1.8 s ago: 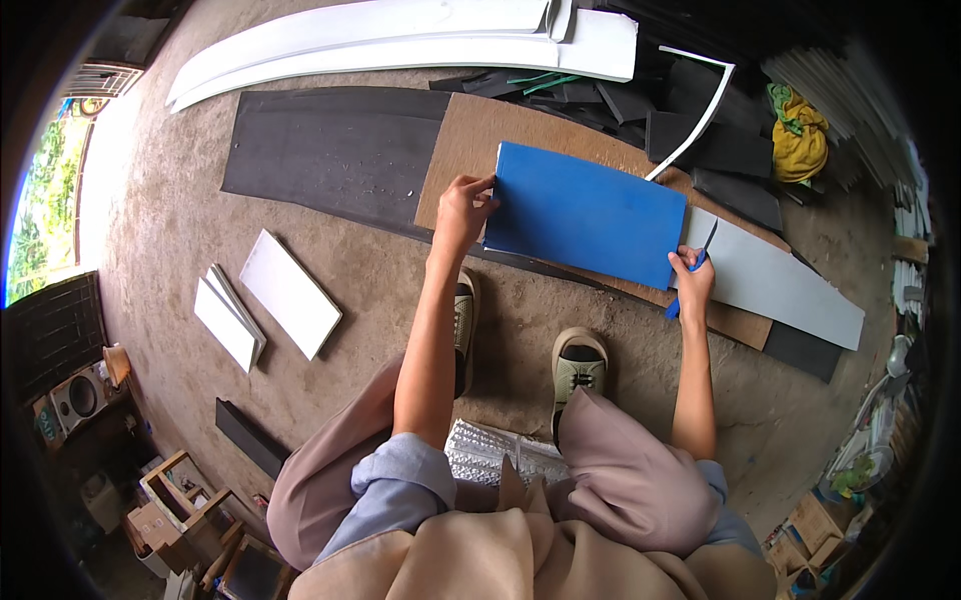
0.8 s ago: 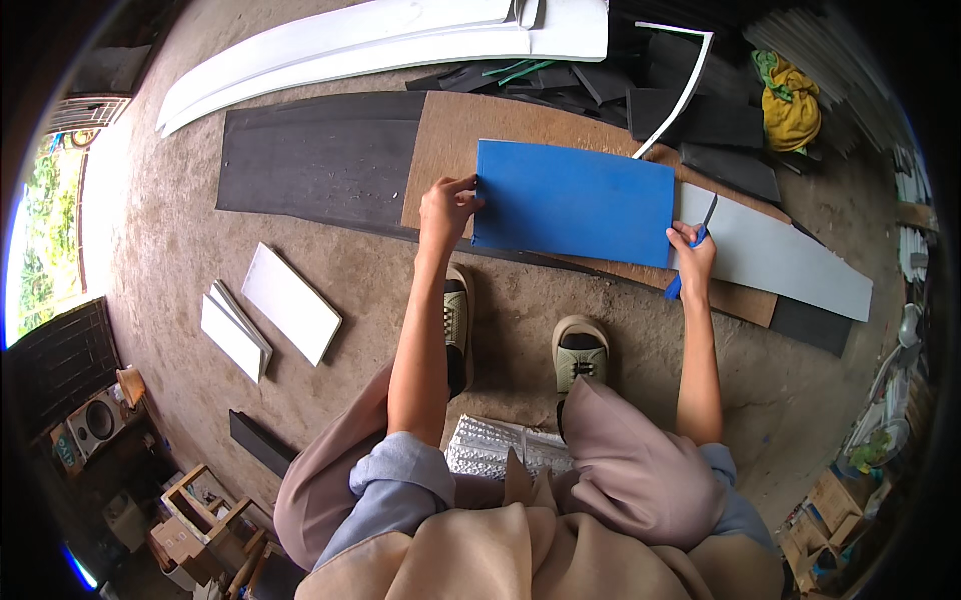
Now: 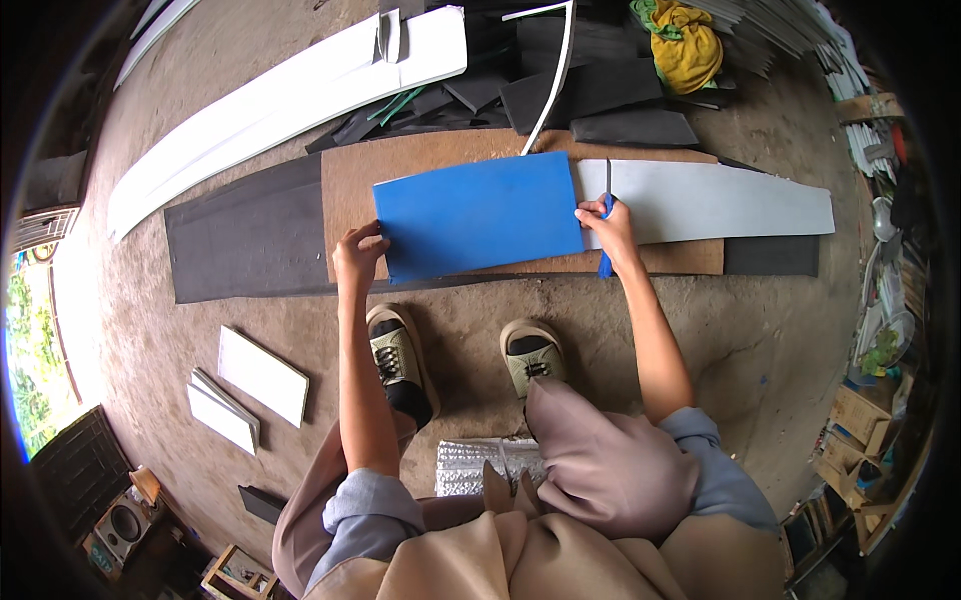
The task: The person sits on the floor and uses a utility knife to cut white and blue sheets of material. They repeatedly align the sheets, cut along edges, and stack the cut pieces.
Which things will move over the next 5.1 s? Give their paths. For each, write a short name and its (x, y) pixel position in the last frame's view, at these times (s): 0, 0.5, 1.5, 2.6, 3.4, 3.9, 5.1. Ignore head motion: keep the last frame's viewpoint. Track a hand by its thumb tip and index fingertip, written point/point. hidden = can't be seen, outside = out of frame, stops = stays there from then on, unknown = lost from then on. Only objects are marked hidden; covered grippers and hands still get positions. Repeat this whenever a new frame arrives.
blue utility knife: (607, 219) (588, 218) (595, 231) (597, 287) (587, 237) (581, 206) (580, 220)
left hand: (384, 242)/(377, 223) (537, 245)/(540, 205) (550, 256)/(542, 187) unknown
right hand: (577, 212)/(599, 214) (569, 210)/(582, 208) (592, 212)/(587, 201) (586, 258)/(591, 254) (577, 265)/(581, 256) (567, 175)/(574, 173) (563, 185)/(567, 186)

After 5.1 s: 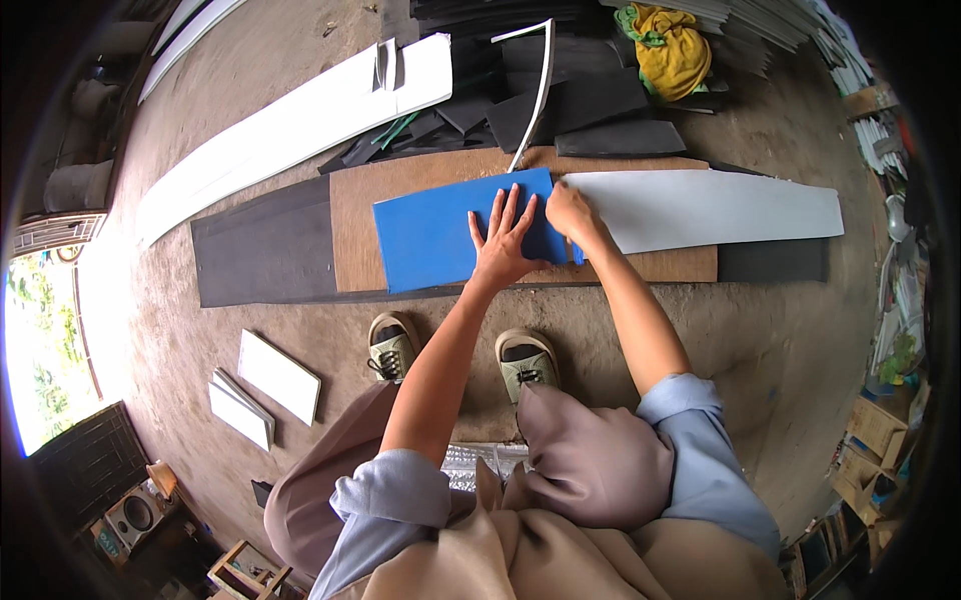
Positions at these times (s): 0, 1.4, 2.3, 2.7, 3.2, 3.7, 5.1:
blue rectangular sheet: (467, 229) (336, 189) (316, 191) stops
blue utility knife: (572, 232) (583, 194) (600, 236) (648, 233) (642, 168) (610, 232) (561, 224)
long white foam sheet: (676, 208) (676, 208) (622, 216) (648, 260) (648, 168) (656, 202) (661, 193)
left hand: (545, 271)/(537, 200) (398, 210)/(391, 174) (546, 223)/(522, 169) (562, 257)/(553, 220) (540, 208)/(533, 186) (560, 207)/(547, 191) (551, 192)/(546, 177)
right hand: (554, 199)/(559, 200) (573, 193)/(577, 162) (592, 231)/(609, 209) (638, 236)/(666, 224) (626, 168)/(649, 144) (600, 241)/(612, 218) (566, 243)/(579, 231)

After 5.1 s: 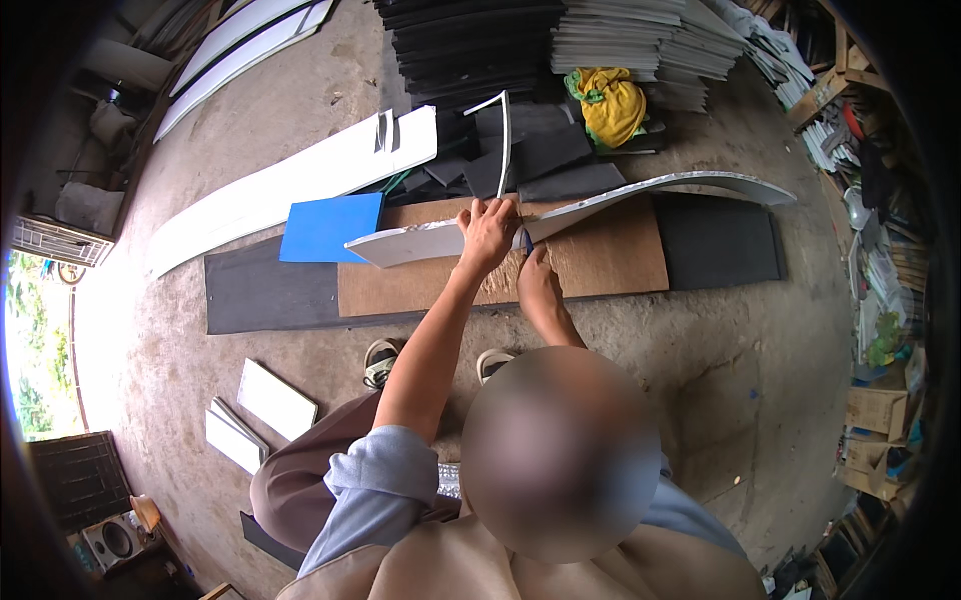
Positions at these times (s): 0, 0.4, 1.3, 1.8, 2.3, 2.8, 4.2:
blue utility knife: (527, 249) (530, 245) (529, 246) (526, 256) (528, 264) (527, 268) (530, 289)
right hand: (532, 263)/(543, 255) (532, 261)/(542, 254) (528, 259)/(540, 260) (529, 268)/(536, 270) (524, 273)/(535, 280) (522, 277)/(535, 283) (526, 294)/(537, 297)

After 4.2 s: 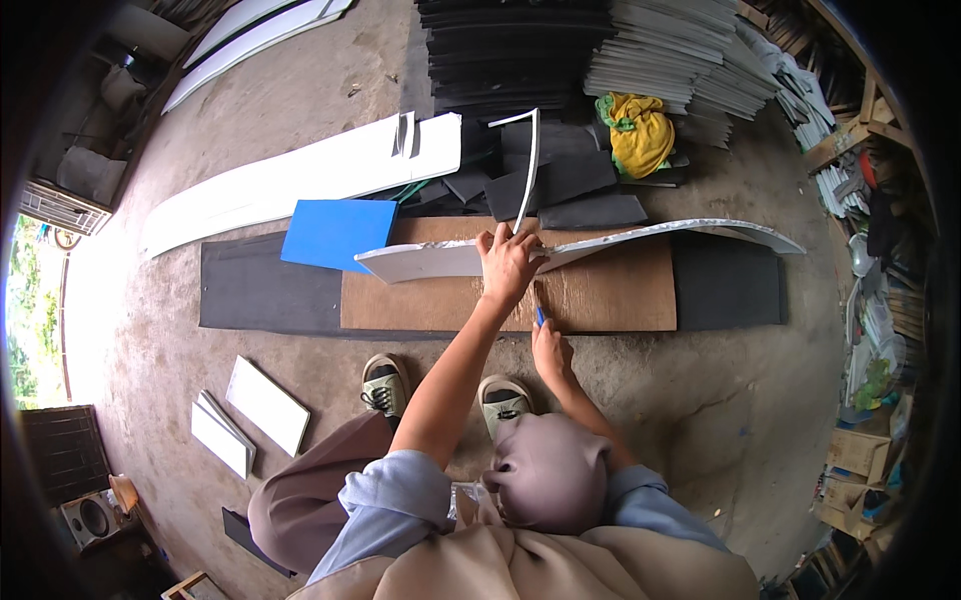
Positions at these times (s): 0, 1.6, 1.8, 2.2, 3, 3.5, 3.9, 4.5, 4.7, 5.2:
blue rectangular sheet: (338, 234) (338, 234) (338, 234) (338, 234) (342, 230) (320, 224) (347, 255) (407, 310) stops
blue utility knife: (539, 316) (566, 214) (606, 227) (452, 203) (570, 244) (498, 264) (522, 268) stops
long white foam sheet: (608, 242) (634, 200) (674, 207) (650, 221) stops
white rectangular foam piece: hidden (441, 301) (398, 298) (398, 323) (453, 264) (398, 279) (373, 268) stops
left hand: (545, 258)/(538, 239) (437, 280)/(430, 254) (373, 267)/(352, 247) (358, 259)/(339, 238) (370, 274)/(371, 277) (316, 268)/(315, 272) (270, 312)/(292, 312) (349, 332)/(325, 326) (346, 331)/(327, 316) (343, 328)/(322, 307)
right hand: (534, 321)/(545, 325) (563, 193)/(559, 191) (597, 197)/(601, 202) (436, 246)/(455, 227) (547, 246)/(561, 247) (479, 270)/(489, 270) (515, 273)/(532, 262) (461, 268)/(470, 248) (468, 269)/(476, 252) (480, 268)/(489, 261)

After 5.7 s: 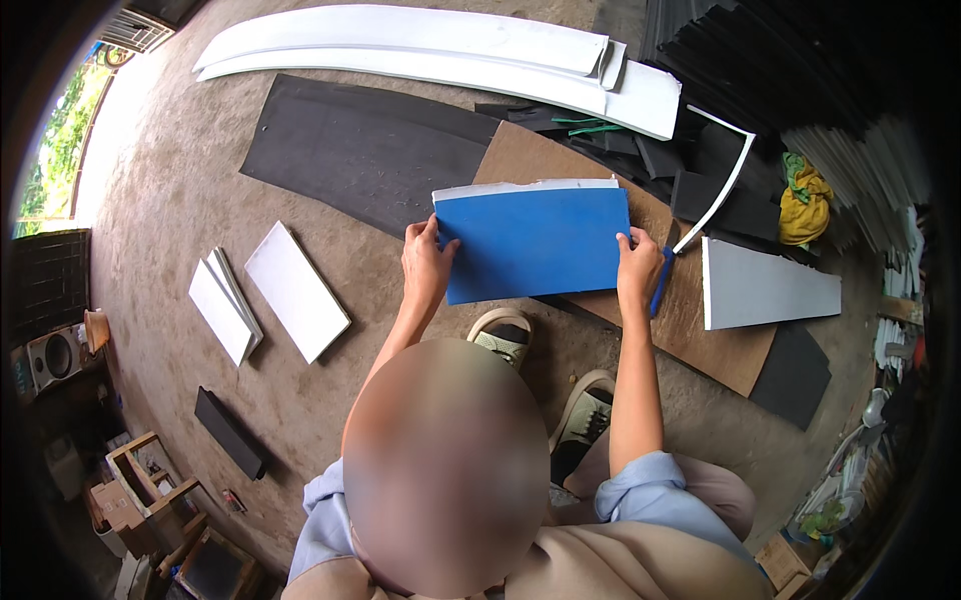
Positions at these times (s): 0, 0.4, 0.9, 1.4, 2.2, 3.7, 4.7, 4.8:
blue rectangular sheet: (532, 244) (531, 242) (532, 242) (533, 240) (648, 277) (525, 215) stops
white rectangular foam piece: (526, 187) (526, 185) (526, 187) (526, 186) (708, 157) (578, 202) stops
left hand: (453, 243)/(436, 213) (451, 239)/(434, 212) (454, 240)/(436, 212) (455, 237)/(433, 215) (441, 202)/(421, 122) (494, 223)/(463, 200) stops
right hand: (624, 233)/(634, 230) (621, 233)/(632, 229) (621, 232)/(632, 228) (617, 232)/(629, 224) (758, 321)/(766, 293) (580, 262)/(587, 247) stops

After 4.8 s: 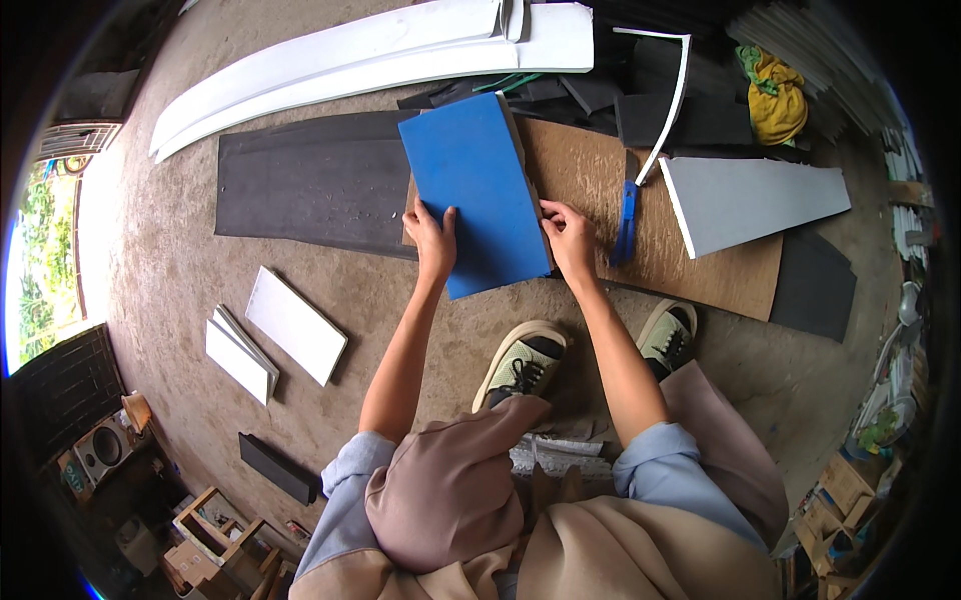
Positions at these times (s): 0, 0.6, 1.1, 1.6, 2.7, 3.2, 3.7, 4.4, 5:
blue utility knife: (626, 213) (627, 199) (597, 193) (560, 166) (578, 294) (532, 138) (528, 130) (565, 192) (535, 139)
left hand: (451, 210)/(416, 195) (509, 252)/(490, 171) (512, 257)/(490, 164) (519, 256)/(490, 161) unknown
right hand: (544, 223)/(543, 204) (621, 219)/(642, 195) (592, 185)/(594, 211) (542, 146)/(552, 148) (562, 270)/(571, 277) (512, 105)/(522, 107) (513, 111)/(517, 124) (547, 169)/(554, 172) (520, 128)/(526, 141)

